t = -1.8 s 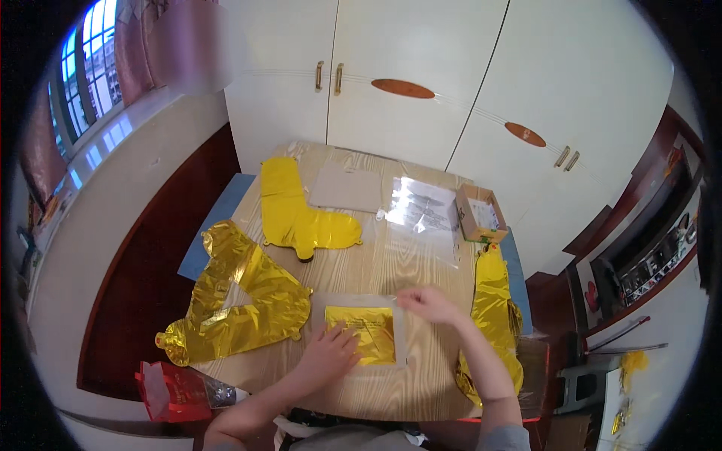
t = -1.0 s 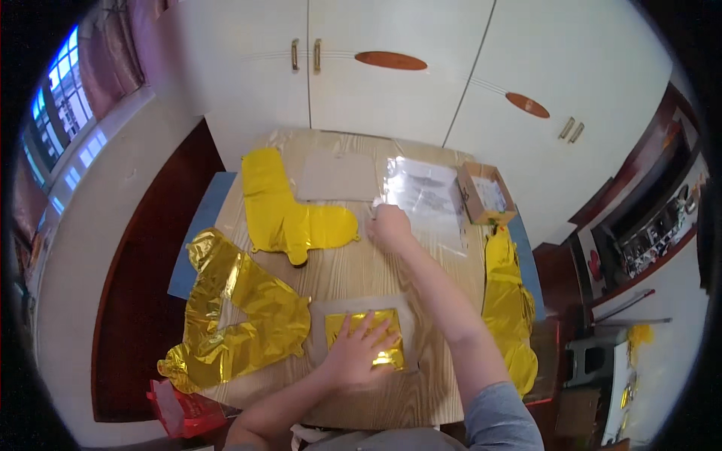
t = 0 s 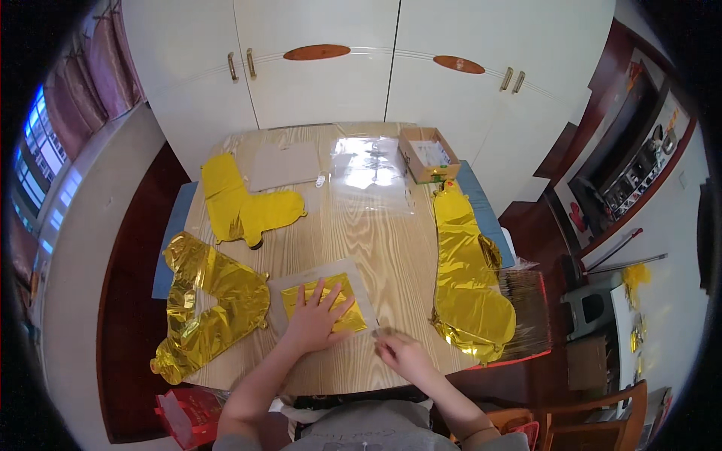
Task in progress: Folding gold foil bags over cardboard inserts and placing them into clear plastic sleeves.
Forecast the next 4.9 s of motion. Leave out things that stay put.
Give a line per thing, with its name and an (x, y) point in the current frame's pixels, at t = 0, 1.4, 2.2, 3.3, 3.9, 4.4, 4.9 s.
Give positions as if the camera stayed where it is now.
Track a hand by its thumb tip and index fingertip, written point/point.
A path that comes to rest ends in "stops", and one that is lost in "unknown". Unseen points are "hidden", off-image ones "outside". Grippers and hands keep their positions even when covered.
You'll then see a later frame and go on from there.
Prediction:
clear plastic sleeve with folded gold foil and cardboard insert: (323, 304) (322, 305) (325, 306) (331, 311) (332, 310) (337, 322) (336, 324)
left hand: (350, 334)/(350, 298) (353, 331)/(352, 298) (355, 327)/(353, 295) (354, 320)/(352, 294) (353, 319)/(352, 294) (360, 337)/(361, 310) (345, 358)/(345, 325)
right hand: (380, 350)/(380, 338) (368, 314)/(366, 304) (363, 291)/(370, 286) (319, 378)/(316, 369) (312, 372)/(309, 363) (433, 368)/(431, 368) (397, 374)/(396, 355)

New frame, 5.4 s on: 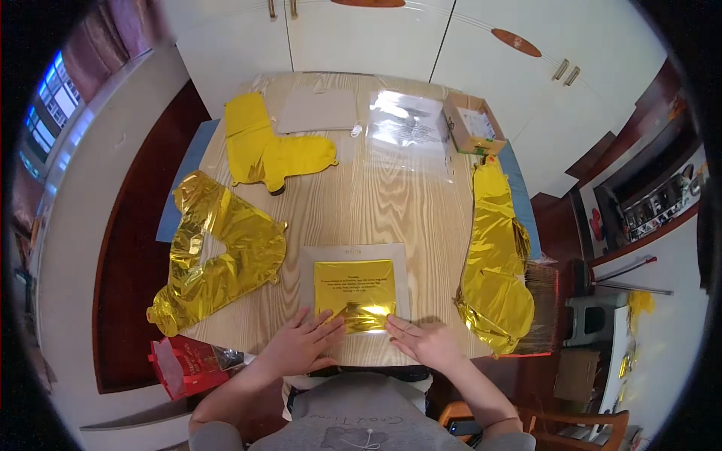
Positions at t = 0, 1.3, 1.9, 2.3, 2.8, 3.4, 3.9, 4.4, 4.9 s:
clear plastic sleeve with folded gold foil and cardboard insert: (354, 291) (358, 315) (359, 314) (359, 314) (359, 313) (355, 311) (357, 310) (358, 305) (376, 307)
left hand: (335, 361)/(341, 329) (309, 362)/(312, 357) (311, 354)/(309, 353) (311, 348)/(310, 347) (310, 347)/(307, 347) (311, 348)/(311, 331) (347, 375)/(329, 335) (312, 309)/(309, 282) (322, 317)/(318, 286)
right hand: (395, 342)/(392, 327) (408, 366)/(415, 354) (411, 355)/(416, 354) (406, 350)/(414, 352) (407, 346)/(413, 345) (408, 352)/(403, 334) (409, 363)/(393, 342) (417, 332)/(415, 310) (431, 314)/(428, 307)

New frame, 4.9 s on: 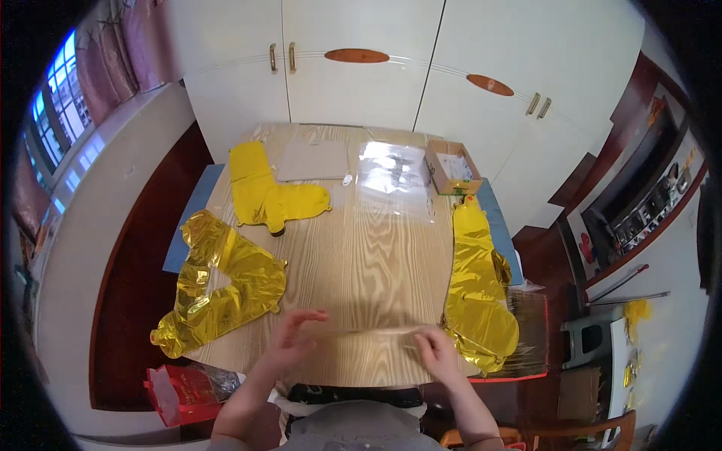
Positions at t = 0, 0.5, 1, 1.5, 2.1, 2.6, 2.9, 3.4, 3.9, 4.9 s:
clear plastic sleeve with folded gold foil and cardboard insert: (367, 331) (360, 325) (353, 326) stops
left hand: (318, 340)/(315, 313) (321, 312)/(308, 288) (363, 338)/(357, 307) (352, 343)/(324, 302) (356, 393)/(358, 386) (324, 405)/(330, 395) (331, 413)/(338, 405) (210, 398)/(211, 402) (215, 383)/(214, 391) (194, 360)/(180, 354)
right hand: (418, 338)/(415, 332) (401, 334)/(405, 318) (368, 343)/(373, 315) (373, 363)/(376, 314) (344, 415)/(343, 370) (328, 431)/(314, 389) (325, 430)/(305, 395) (383, 359)/(381, 343) (410, 365)/(413, 351) (415, 340)/(420, 326)

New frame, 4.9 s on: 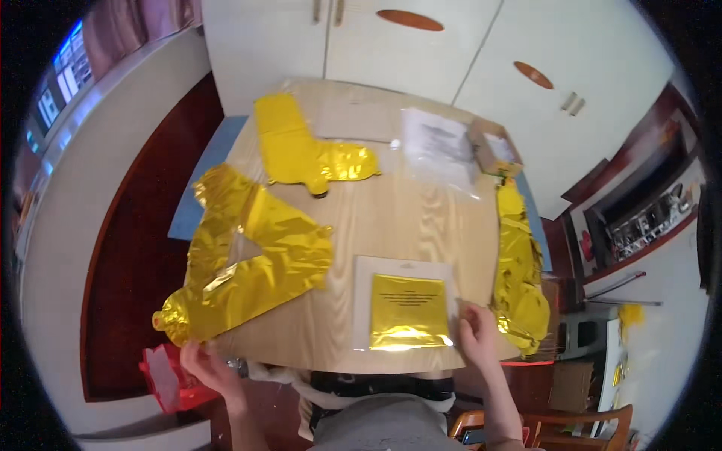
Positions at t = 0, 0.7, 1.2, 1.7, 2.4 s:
left hand: (210, 347)/(192, 341) (415, 341)/(417, 303) (415, 339)/(408, 297) (409, 337)/(397, 290) (365, 294)/(341, 263)
right hand: (462, 321)/(469, 307) (437, 316)/(450, 286) (435, 327)/(442, 297) (424, 345)/(426, 290) (424, 341)/(428, 286)

